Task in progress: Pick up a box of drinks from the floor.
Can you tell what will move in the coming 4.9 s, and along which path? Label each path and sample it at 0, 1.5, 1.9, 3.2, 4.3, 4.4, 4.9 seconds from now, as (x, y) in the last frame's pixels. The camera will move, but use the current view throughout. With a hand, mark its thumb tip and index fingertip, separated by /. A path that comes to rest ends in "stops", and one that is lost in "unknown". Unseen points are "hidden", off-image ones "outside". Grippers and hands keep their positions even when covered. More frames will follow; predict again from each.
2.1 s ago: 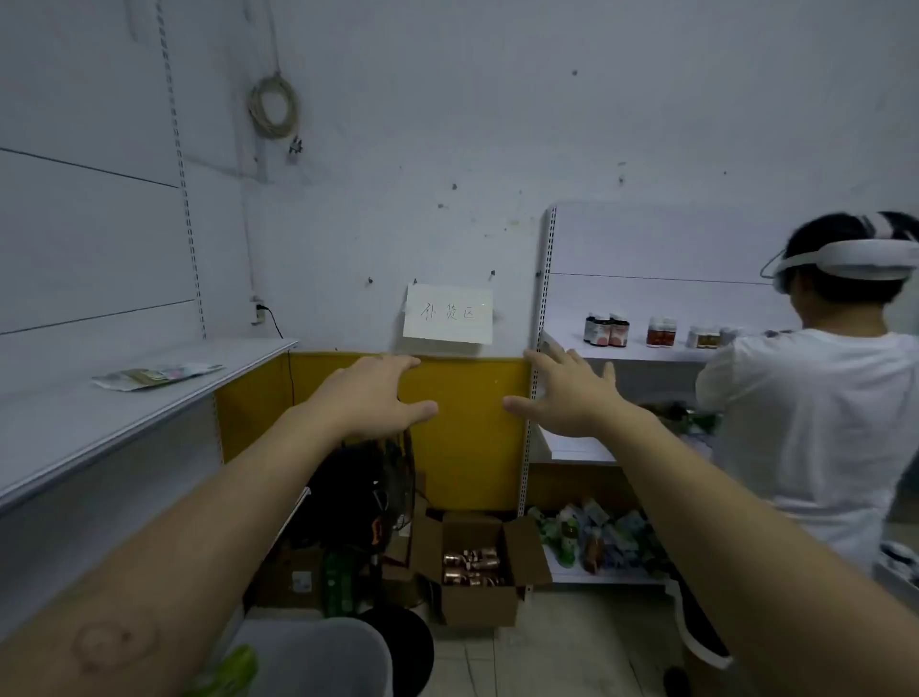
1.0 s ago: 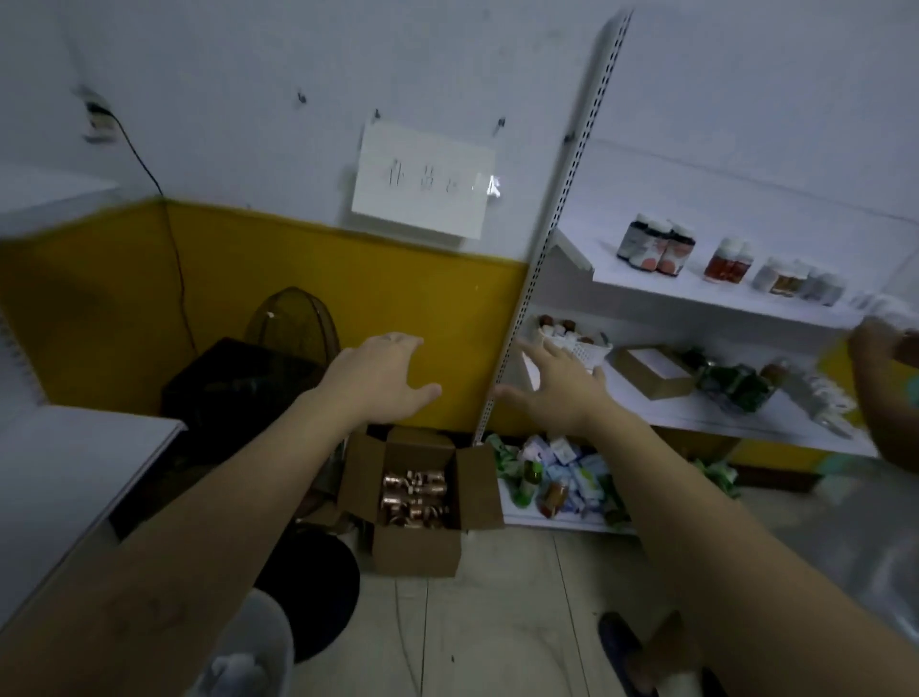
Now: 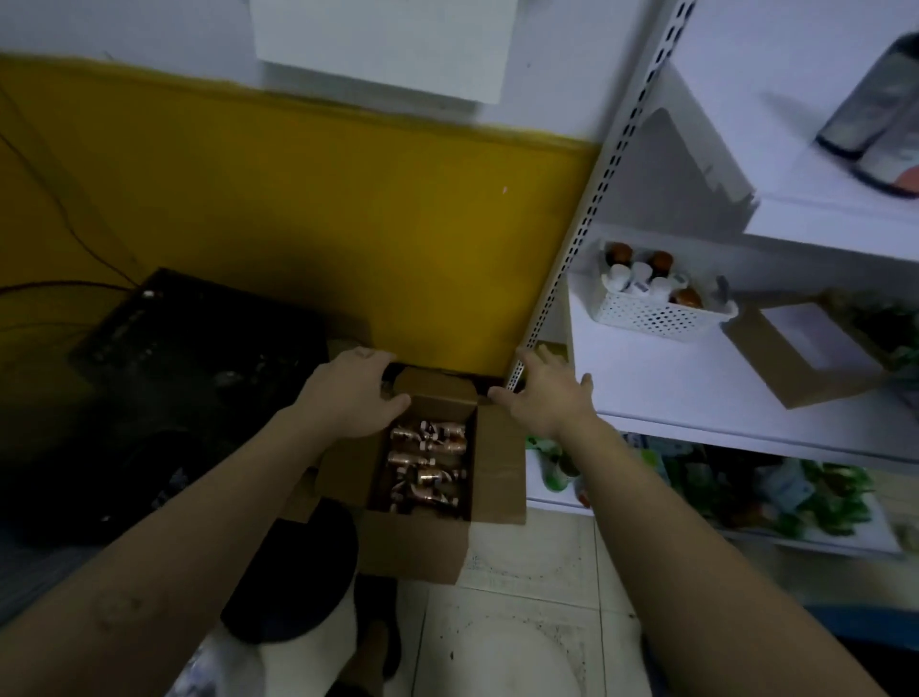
open cardboard box: (424, 477) hidden (424, 455) (423, 465) (445, 378) (445, 365) (396, 248)

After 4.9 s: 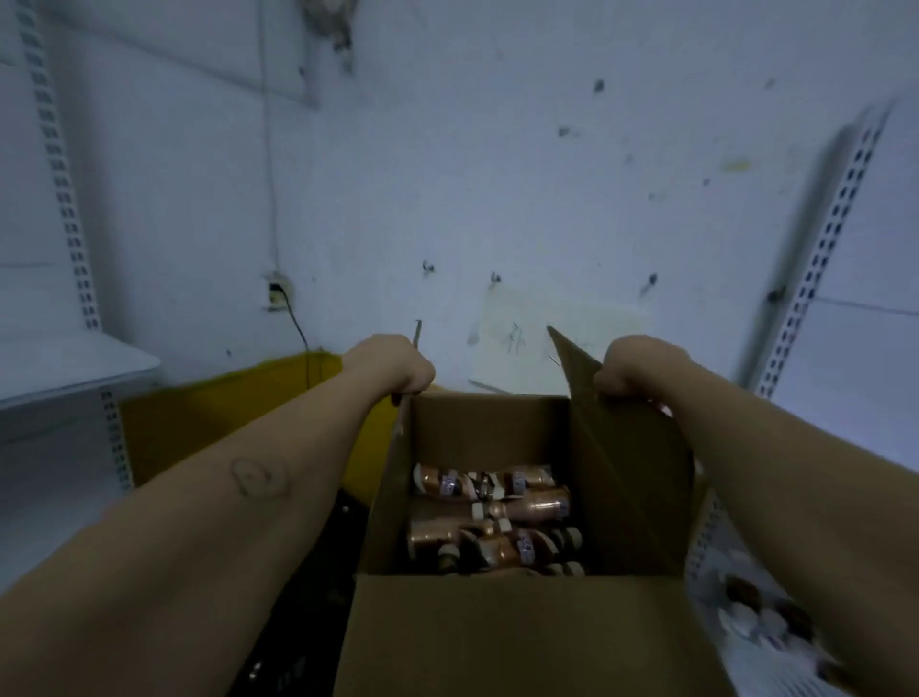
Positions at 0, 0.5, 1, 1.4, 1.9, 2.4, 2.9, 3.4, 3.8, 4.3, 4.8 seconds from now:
open cardboard box: (510, 525) (354, 359) outside hidden hidden hidden hidden hidden hidden hidden hidden
left hand: (407, 377)/(401, 384) (101, 99)/(80, 112) unknown
right hand: (604, 387)/(620, 386) (463, 115)/(489, 93) outside unknown

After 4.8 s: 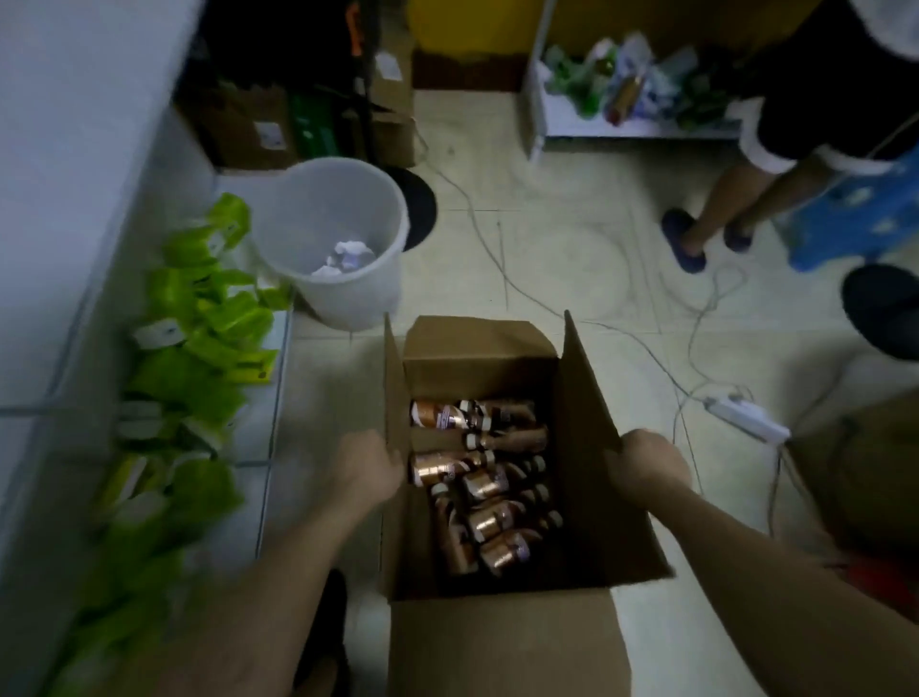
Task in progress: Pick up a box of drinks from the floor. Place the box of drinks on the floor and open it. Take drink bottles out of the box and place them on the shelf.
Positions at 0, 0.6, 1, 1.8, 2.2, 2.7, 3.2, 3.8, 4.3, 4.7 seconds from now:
open cardboard box: (495, 489) (458, 502) (453, 522) (431, 551) (433, 515) (433, 513) (438, 482) (445, 478) stops
brown Nescafe bottle: (452, 532) (452, 532) (452, 532) (452, 532) (452, 532) (452, 532) (452, 532) (400, 513) (395, 521) (337, 549)
brown Nescafe bottle: (517, 546) (517, 546) (517, 546) (517, 546) (517, 546) (517, 546) (517, 546) (426, 535) (433, 534) (353, 609)
left hand: (394, 447)/(382, 472) (399, 485)/(393, 505) (392, 499)/(383, 518) (348, 534)/(340, 556) (309, 514)/(276, 499) (369, 540)/(366, 519) (374, 512)/(350, 478) (408, 527)/(388, 503) (408, 536)/(386, 504) (374, 534)/(347, 506)
right hand: (609, 449)/(619, 460) (522, 517)/(522, 534) (523, 529)/(528, 542) (497, 557)/(503, 565) (545, 539)/(575, 535) (484, 563)/(499, 543) (484, 526)/(504, 505) (437, 513)/(457, 513) (440, 523)/(472, 524) (380, 522)/(392, 496)

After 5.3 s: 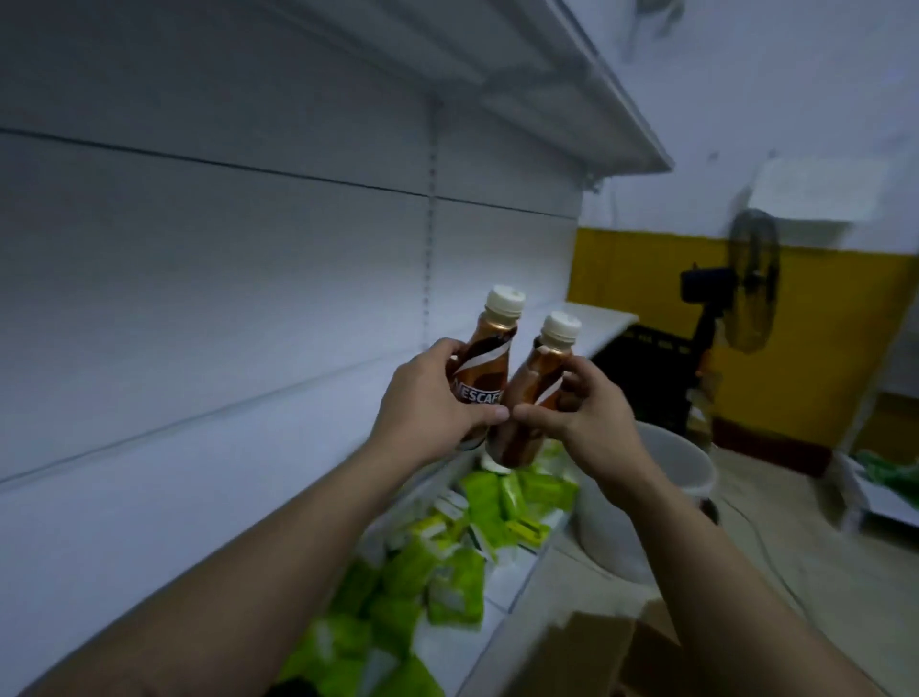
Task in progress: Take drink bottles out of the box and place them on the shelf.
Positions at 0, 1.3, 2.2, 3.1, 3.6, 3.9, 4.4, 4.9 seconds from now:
brown Nescafe bottle: (482, 366) outside outside outside stops
brown Nescafe bottle: (528, 395) outside outside outside stops
left hand: (512, 415)/(476, 354) outside outside (290, 513)/(281, 447) (601, 624)/(582, 575) outside/(641, 654) outside outside
right hand: (513, 415)/(540, 364) outside outside (296, 511)/(324, 424) (623, 670)/(642, 604) outside outside outside

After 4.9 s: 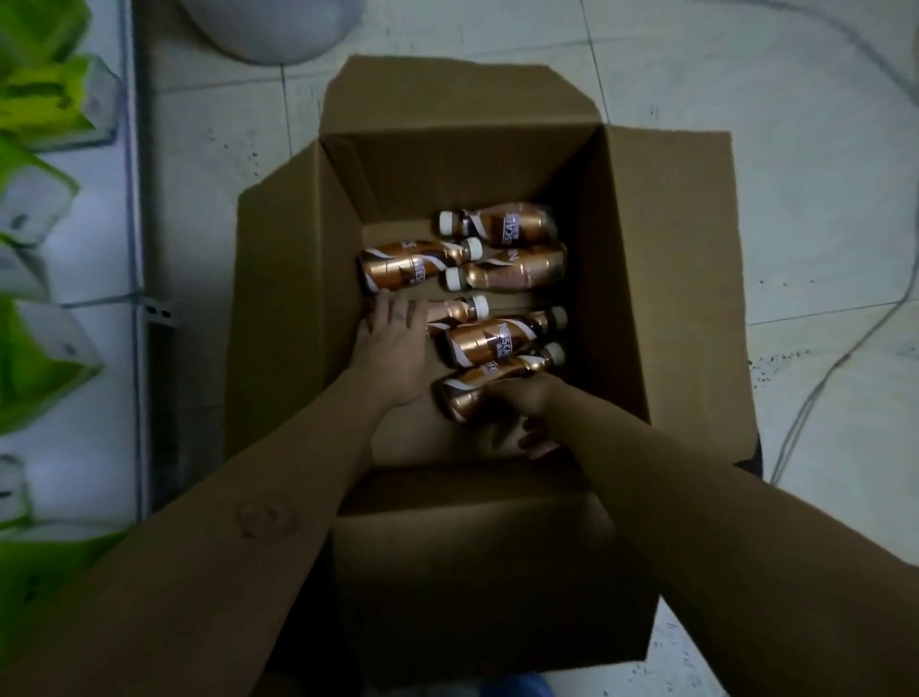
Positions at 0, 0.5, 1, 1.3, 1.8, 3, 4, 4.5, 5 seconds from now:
brown Nescafe bottle: (431, 315) (427, 341) (423, 327) (180, 275) hidden hidden hidden hidden hidden
brown Nescafe bottle: (495, 382) (497, 388) (512, 350) (484, 284) hidden hidden hidden hidden hidden
left hand: (423, 372)/(418, 294) (431, 372)/(404, 341) (451, 394)/(404, 310) (309, 561)/(91, 284) unknown
right hand: (479, 383)/(503, 394) (475, 390)/(488, 386) (481, 377)/(521, 328) (430, 400)/(501, 212) unknown

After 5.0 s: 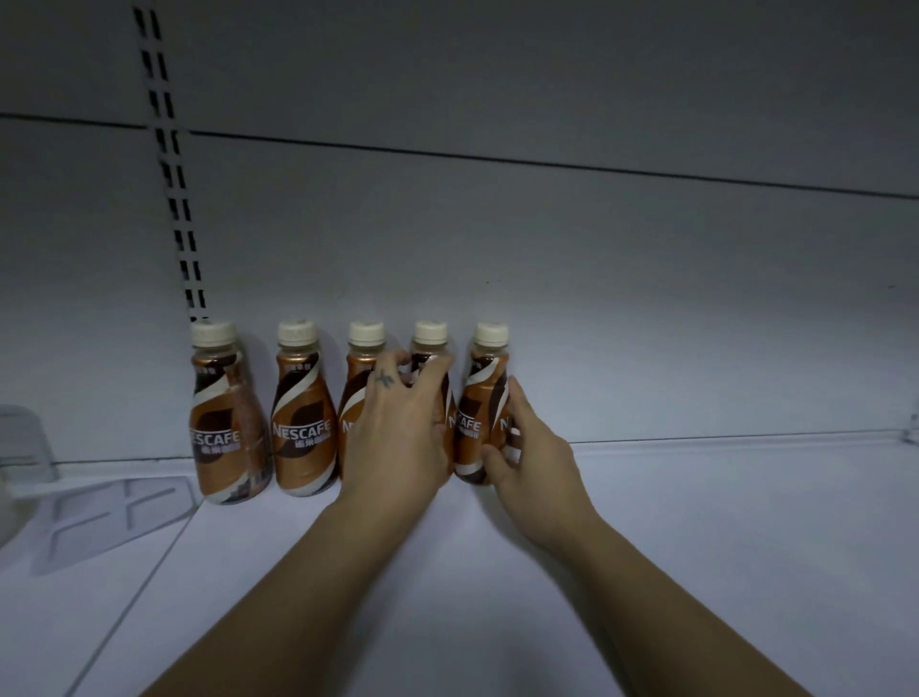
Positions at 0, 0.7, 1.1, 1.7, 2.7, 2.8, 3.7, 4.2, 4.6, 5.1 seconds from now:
left hand: (446, 424)/(444, 342) (564, 478)/(555, 411) (917, 637)/(900, 517) unknown
right hand: (483, 448)/(497, 371) (579, 482)/(622, 393) (914, 624)/outside unknown

